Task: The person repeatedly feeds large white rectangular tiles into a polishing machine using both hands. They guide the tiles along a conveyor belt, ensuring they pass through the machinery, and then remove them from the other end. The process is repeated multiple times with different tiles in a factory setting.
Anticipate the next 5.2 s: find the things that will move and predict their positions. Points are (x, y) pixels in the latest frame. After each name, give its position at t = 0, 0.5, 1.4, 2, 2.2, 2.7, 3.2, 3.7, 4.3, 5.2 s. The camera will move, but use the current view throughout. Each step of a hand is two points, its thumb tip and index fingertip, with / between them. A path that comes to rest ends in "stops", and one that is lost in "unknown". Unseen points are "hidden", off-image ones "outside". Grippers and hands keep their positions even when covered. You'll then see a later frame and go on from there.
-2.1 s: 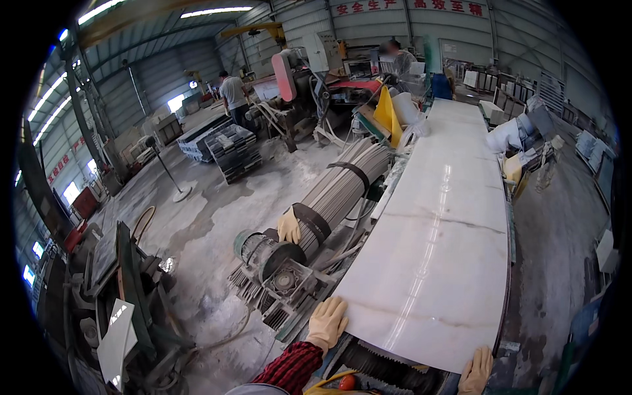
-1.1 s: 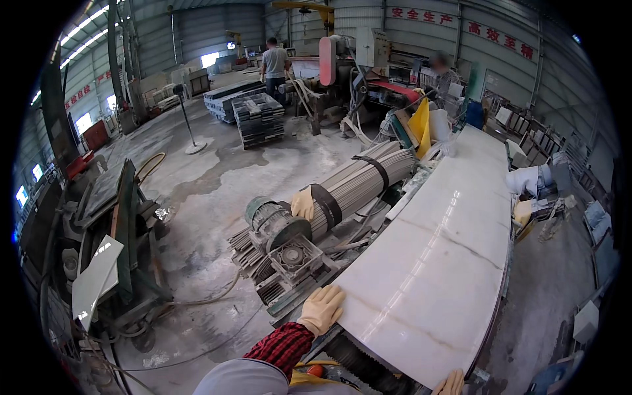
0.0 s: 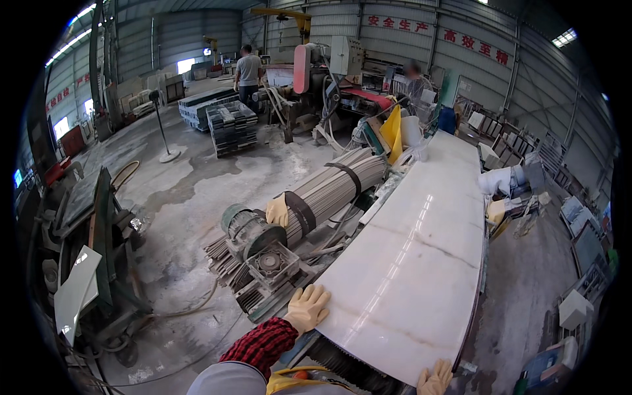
white marble tile with a tan vein: (383, 321) (386, 327) (382, 335) (382, 336) (382, 336) (381, 338) (380, 338) (379, 340) (378, 341) (375, 345)
left hand: (325, 311)/(328, 295) (333, 302)/(335, 286) (337, 293)/(339, 278) (337, 294)/(339, 279) (336, 295)/(338, 279) (334, 296)/(336, 280) (333, 297)/(336, 281) (333, 298)/(335, 283) stops
right hand: (427, 372)/(441, 362) (430, 362)/(444, 351) (440, 349)/(451, 337) (440, 350)/(451, 338) (440, 351)/(450, 339) (439, 352)/(449, 341) (439, 353)/(450, 341) (439, 354)/(450, 343) stops

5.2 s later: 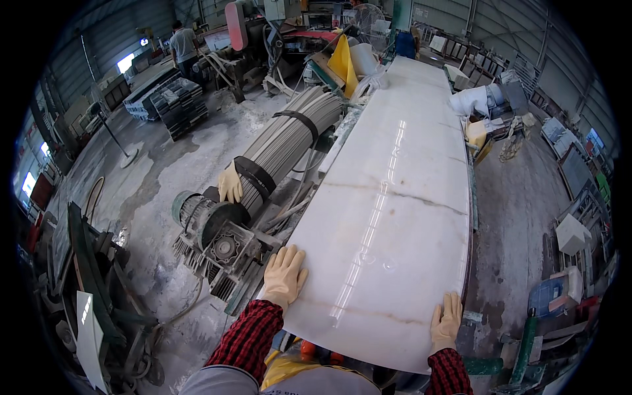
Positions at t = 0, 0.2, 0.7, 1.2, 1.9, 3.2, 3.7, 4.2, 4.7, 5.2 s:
white marble tile with a tan vein: (365, 308) (365, 309) (365, 310) (364, 312) (362, 315) (361, 319) (361, 321) (360, 322) stops
left hand: (305, 271)/(302, 254) (304, 271)/(302, 253) (304, 273)/(301, 256) (302, 274)/(300, 257) (302, 276)/(299, 260) (299, 280)/(296, 262) (298, 281)/(295, 264) (297, 283)/(294, 265) stops
right hand: (439, 308)/(447, 295) (439, 309)/(447, 296) (439, 310)/(447, 298) (439, 311)/(447, 299) (437, 314)/(445, 302) (436, 318)/(444, 306) (436, 319)/(444, 307) (435, 321)/(443, 309) stops

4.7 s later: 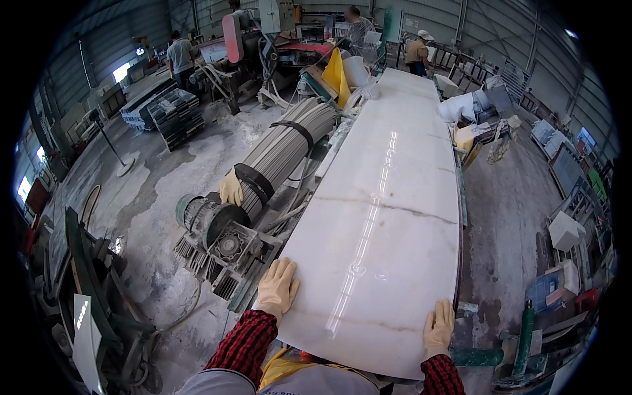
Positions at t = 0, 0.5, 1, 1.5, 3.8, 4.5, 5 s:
white marble tile with a tan vein: (358, 318) (358, 320) (355, 322) (366, 327) outside outside outside
left hand: (297, 282)/(294, 266) (296, 284)/(293, 267) (294, 284)/(291, 267) (282, 284)/(282, 266) (484, 392)/(471, 390) (509, 386)/(501, 390) (507, 388)/(500, 391)
right hand: (431, 315)/(439, 304) (431, 317)/(439, 305) (431, 319)/(439, 307) (410, 372)/(429, 360) outside outside outside

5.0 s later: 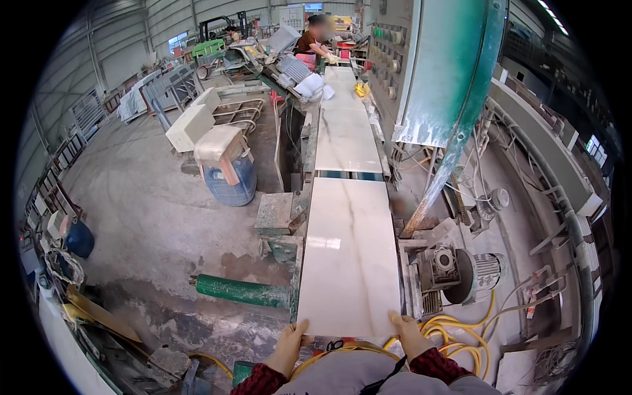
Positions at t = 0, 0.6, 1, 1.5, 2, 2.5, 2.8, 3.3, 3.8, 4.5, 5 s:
white marble tile with a tan vein: (351, 250) (352, 241) (354, 232) (356, 228) (359, 220) (356, 230) (346, 242) stops
left hand: (305, 321)/(311, 326) (310, 322)/(321, 334) (312, 312)/(322, 324) (312, 308)/(321, 320) (312, 304)/(320, 314) (316, 292)/(320, 307) (282, 325)/(292, 332) outside outside unknown
right hand: (391, 313)/(387, 317) (381, 321)/(369, 333) (379, 309)/(374, 322) (381, 306)/(370, 320) (383, 300)/(372, 315) (381, 286)/(380, 305) (364, 323)/(356, 336) (337, 348)/(334, 354) outside outside outside

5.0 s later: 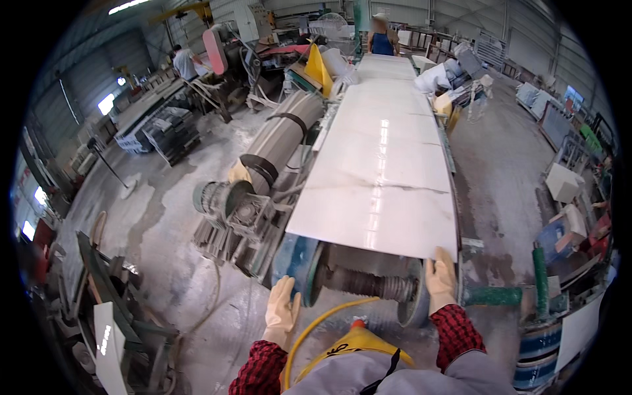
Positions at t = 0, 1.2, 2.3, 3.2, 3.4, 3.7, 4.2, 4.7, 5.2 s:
white marble tile with a dark vein: (375, 202) (375, 213) (375, 215) stops
left hand: (298, 296)/(291, 281) (315, 220)/(311, 205) (313, 222)/(309, 208) (312, 223)/(309, 210) stops
right hand: (430, 260)/(439, 250) (433, 240)/(441, 226) (436, 243)/(441, 230) (436, 245)/(441, 233) (436, 245)/(441, 233) (436, 245)/(441, 234) stops

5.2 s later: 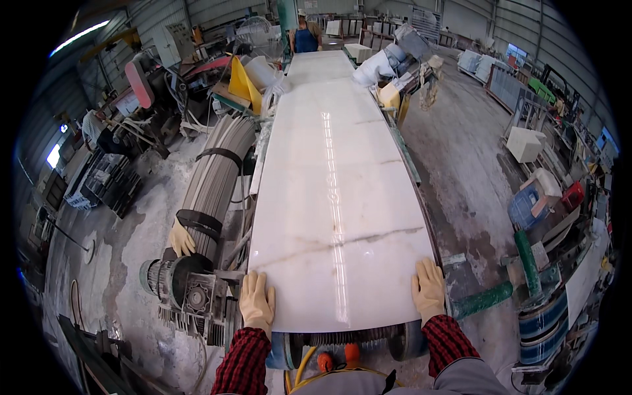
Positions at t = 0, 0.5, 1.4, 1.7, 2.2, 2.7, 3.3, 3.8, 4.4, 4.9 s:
white marble tile with a dark vein: (341, 263) (341, 265) (341, 268) (340, 269) (340, 271) (339, 271) (338, 273) (345, 276) (344, 282) (355, 280)
left hand: (271, 289)/(263, 275) (271, 291)/(263, 277) (272, 294)/(263, 280) (272, 295)/(263, 281) (272, 295)/(263, 282) (273, 296)/(264, 282) (272, 298)/(264, 285) (267, 298)/(260, 283) (265, 303)/(256, 287) (257, 306)/(251, 291)
right hand: (415, 277)/(419, 265) (415, 279)/(419, 266) (416, 282)/(420, 268) (416, 283)/(420, 269) (416, 283)/(421, 271) (417, 284)/(421, 274) (418, 287)/(421, 276) (419, 293)/(424, 284) (421, 336)/(427, 325) (354, 325)/(347, 323)

